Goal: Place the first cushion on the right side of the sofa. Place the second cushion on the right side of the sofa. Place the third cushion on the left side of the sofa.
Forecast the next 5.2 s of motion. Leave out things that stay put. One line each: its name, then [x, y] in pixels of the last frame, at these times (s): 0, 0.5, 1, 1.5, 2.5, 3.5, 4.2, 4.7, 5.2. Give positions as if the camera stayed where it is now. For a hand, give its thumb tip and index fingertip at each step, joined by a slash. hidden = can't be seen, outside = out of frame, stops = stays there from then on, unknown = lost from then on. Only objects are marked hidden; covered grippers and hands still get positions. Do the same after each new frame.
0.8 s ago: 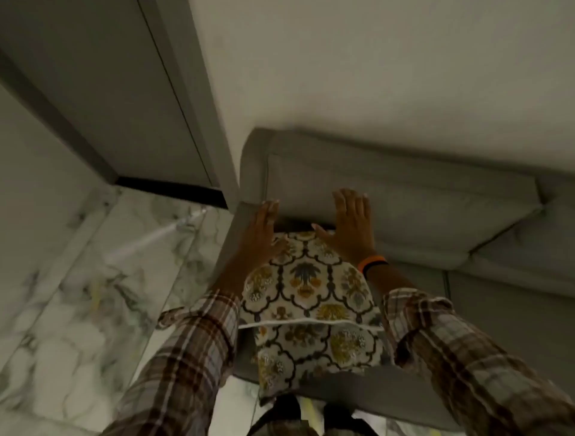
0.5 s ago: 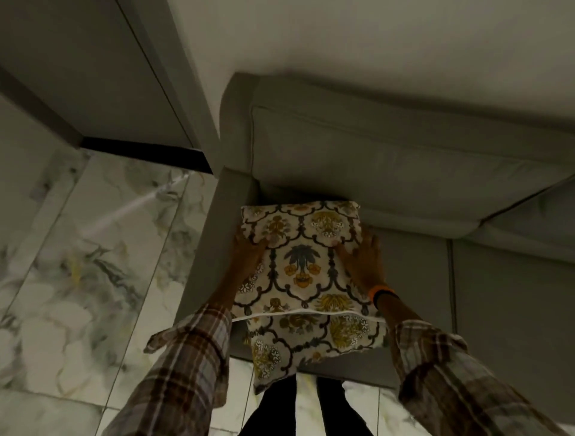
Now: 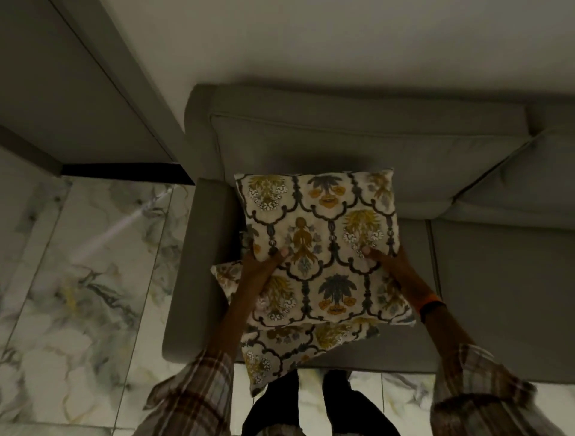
floral patterned cushion: [321, 247] [456, 221] [459, 221] [451, 222] stops
floral patterned cushion: [283, 340] [283, 340] [283, 340] [283, 340] [309, 289] [545, 257] [543, 242] [556, 251] [556, 251]
left hand: [287, 252]/[262, 238] [429, 250]/[398, 219] [445, 244]/[412, 225] [434, 252]/[393, 230] [283, 278]/[254, 277] outside outside [560, 283]/[532, 260] [380, 292]/[363, 279]
right hand: [363, 250]/[371, 231] [485, 254]/[508, 222] [481, 245]/[498, 223] [453, 259]/[470, 257] [342, 269]/[349, 258] outside outside [558, 286]/outside [388, 288]/[402, 275]

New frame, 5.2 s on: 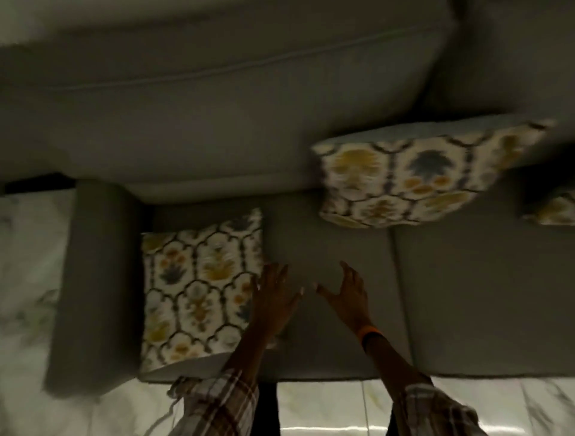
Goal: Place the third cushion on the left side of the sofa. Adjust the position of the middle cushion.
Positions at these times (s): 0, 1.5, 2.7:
floral patterned cushion: [203, 292] [183, 205] [246, 205]
left hand: [302, 291]/[287, 273] [159, 238]/[130, 216] [378, 205]/[348, 187]
right hand: [314, 285]/[342, 262] [208, 233]/[243, 202] [445, 202]/[454, 176]

